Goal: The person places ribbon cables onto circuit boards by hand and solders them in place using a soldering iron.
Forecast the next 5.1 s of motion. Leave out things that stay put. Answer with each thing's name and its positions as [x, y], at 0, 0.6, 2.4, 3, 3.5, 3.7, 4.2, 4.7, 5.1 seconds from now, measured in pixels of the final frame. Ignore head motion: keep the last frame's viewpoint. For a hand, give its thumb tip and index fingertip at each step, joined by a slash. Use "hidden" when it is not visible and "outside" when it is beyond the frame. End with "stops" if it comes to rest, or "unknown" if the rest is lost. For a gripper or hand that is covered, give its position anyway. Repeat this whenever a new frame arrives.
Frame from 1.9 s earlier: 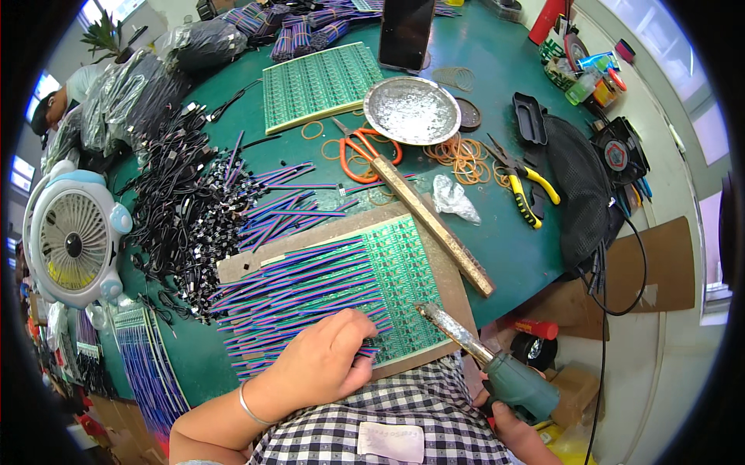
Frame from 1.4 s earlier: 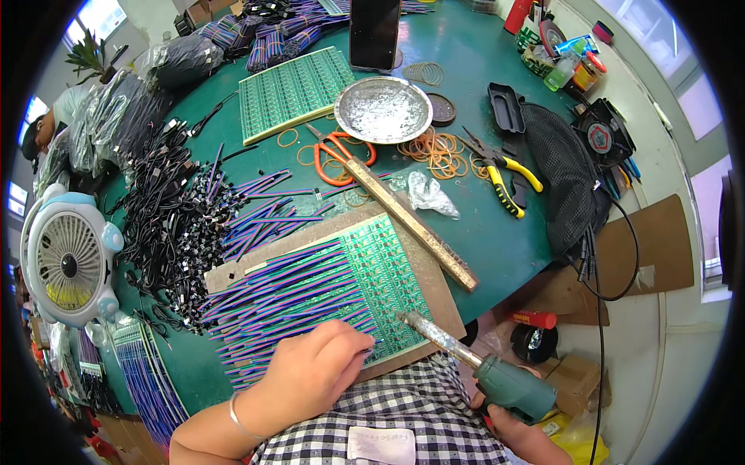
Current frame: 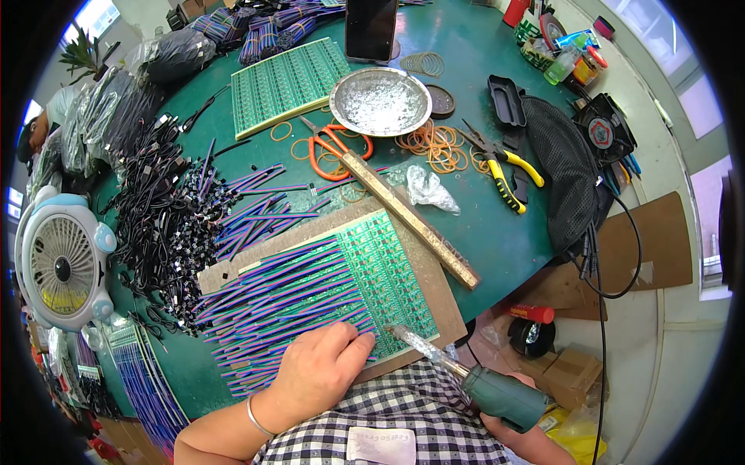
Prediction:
green soldering gun: [482, 385] [478, 386] [476, 384] [503, 374] [501, 376] [496, 385] [491, 385] [483, 388] [477, 386]
right hand: [474, 413]/[475, 394] [473, 415]/[473, 395] [470, 415]/[474, 393] [488, 406]/[484, 377] [488, 409]/[486, 380] [482, 415]/[484, 390] [477, 413]/[476, 401] [478, 417]/[481, 398] [471, 419]/[472, 397]

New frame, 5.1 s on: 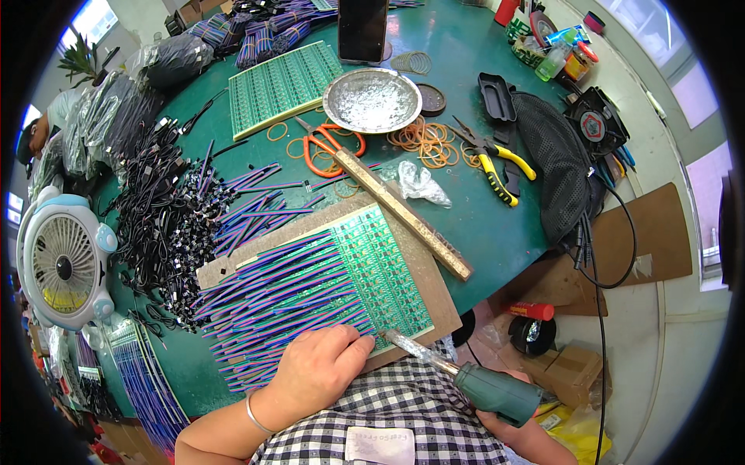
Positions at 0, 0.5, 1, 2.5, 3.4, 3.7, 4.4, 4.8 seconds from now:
green soldering gun: [474, 380] [477, 383] [480, 383] [506, 347] [512, 332] [507, 329] stops
bunch of multicolored ribbon cables: [249, 215] [249, 215] [249, 215] [249, 215] [257, 209] [212, 157] [235, 170] [233, 166]
left hand: [358, 359]/[367, 342] [359, 359]/[368, 342] [356, 356]/[366, 344] [320, 311]/[325, 300] [253, 209]/[256, 193] [229, 172]/[231, 155] [250, 163]/[246, 140] [238, 150]/[250, 142]
right hand: [469, 414]/[470, 392] [471, 417]/[473, 393] [472, 416]/[473, 393] [499, 382]/[492, 348] [501, 372]/[499, 336] [496, 369]/[493, 334] [490, 365]/[491, 326] [491, 366]/[493, 327]

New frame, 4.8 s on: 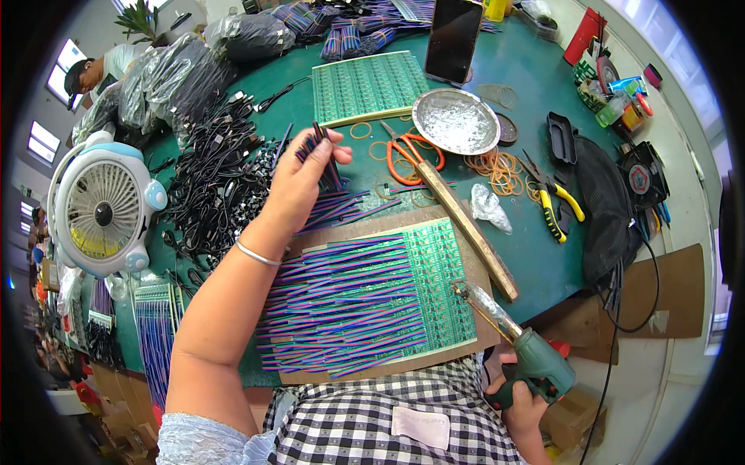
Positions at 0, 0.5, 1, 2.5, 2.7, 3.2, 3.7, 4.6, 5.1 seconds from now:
green soldering gun: [532, 349] [530, 354] [529, 381] [535, 370] [533, 373] [518, 397] [501, 404] stops
bunch of multicolored ribbon cables: [319, 155] [328, 210] [320, 249] [362, 292] [368, 289] [400, 374] stops
left hand: [324, 140]/[335, 135] [324, 185]/[337, 169] [354, 260]/[352, 237] [386, 286]/[384, 273] [393, 297]/[390, 285] [397, 361]/[412, 349] stops
right hand: [515, 384]/[522, 350] [514, 388]/[522, 354] [509, 410]/[513, 380] [524, 402]/[528, 370] [523, 404]/[528, 370] [506, 424]/[501, 400] [487, 434]/[493, 413] [487, 433]/[492, 411] [485, 431]/[499, 406]

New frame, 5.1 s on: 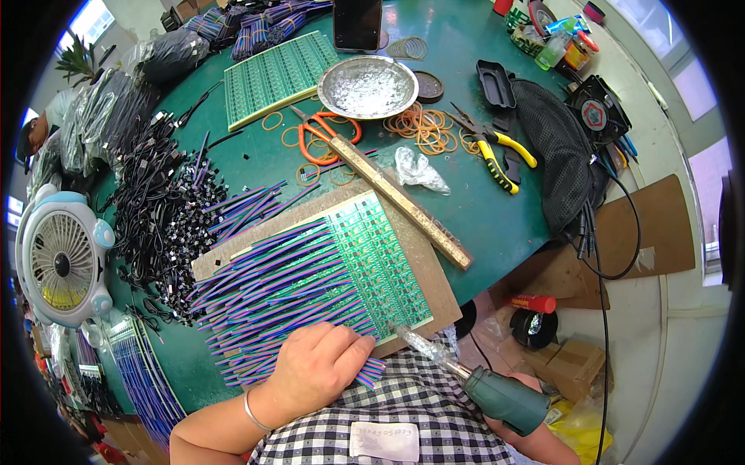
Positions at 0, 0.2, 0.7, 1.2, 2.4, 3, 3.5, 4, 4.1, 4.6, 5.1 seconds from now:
green soldering gun: [483, 386] [479, 388] [481, 387] [478, 389] [493, 383] [510, 336] [510, 283] [487, 250] [484, 253] [475, 293] [465, 288]
bunch of multicolored ribbon cables: [369, 372] [369, 373] [368, 372] [368, 373] hidden [254, 363] [339, 302] [279, 234] [286, 236] [343, 265] [344, 261]
right hand: [473, 413]/[482, 385] [476, 416]/[478, 393] [474, 415]/[479, 392] [476, 419]/[479, 394] [477, 408]/[481, 394] [498, 380]/[499, 341] [506, 324]/[500, 284] [492, 284]/[481, 255] [490, 287]/[478, 260] [467, 328]/[469, 305] [464, 306]/[459, 310]

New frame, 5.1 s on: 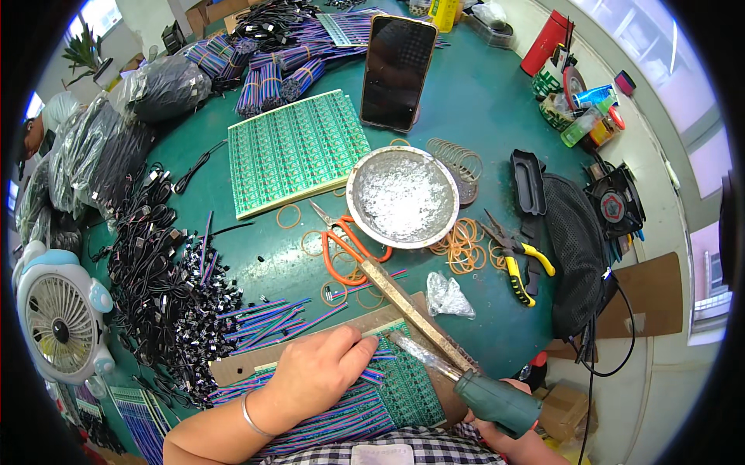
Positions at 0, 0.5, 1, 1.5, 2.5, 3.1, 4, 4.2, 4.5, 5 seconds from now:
green soldering gun: [475, 391] [481, 390] [474, 392] [474, 393] [481, 392] [522, 357] [476, 390] [473, 392] [490, 380] [524, 296]
bunch of multicolored ribbon cables: [370, 374] [371, 374] [370, 375] [371, 376] hidden [372, 376] [371, 374] [373, 374] [375, 373] [355, 387]
right hand: [473, 407]/[468, 408] [479, 408]/[474, 411] [474, 412]/[470, 407] [473, 413]/[470, 408] [479, 410]/[475, 408] [498, 393]/[501, 366] [474, 418]/[476, 401] [469, 413]/[467, 410] [478, 408]/[478, 393] [506, 341]/[515, 313]

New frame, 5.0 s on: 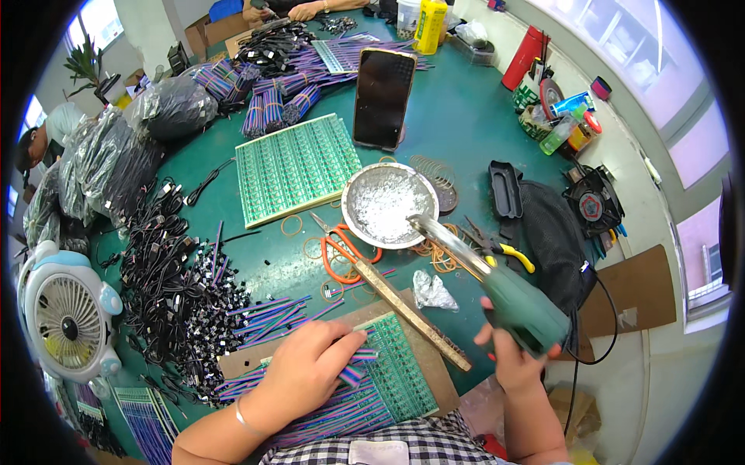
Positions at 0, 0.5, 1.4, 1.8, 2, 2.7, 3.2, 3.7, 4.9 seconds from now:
green soldering gun: [503, 287] [488, 371] [476, 394] [471, 392] [468, 389] [469, 390] [471, 390] [478, 392] [495, 391]
bunch of multicolored ribbon cables: [352, 373] [356, 355] [369, 372] [373, 367] [376, 367] [375, 367] [375, 367] [376, 367] [362, 393]
left hand: [346, 355]/[362, 333] [371, 358]/[375, 345] [355, 364]/[367, 348] [360, 361]/[369, 341] [362, 360]/[371, 341] [360, 359]/[369, 343] [361, 360]/[369, 341] [361, 360]/[370, 341] [352, 371]/[366, 351]
right hand: [489, 329]/[495, 303] [483, 405]/[484, 373] [463, 417]/[468, 394] [458, 415]/[460, 402] [463, 412]/[470, 390] [456, 420]/[464, 394] [453, 420]/[463, 390] [462, 414]/[466, 393] [467, 416]/[474, 397]

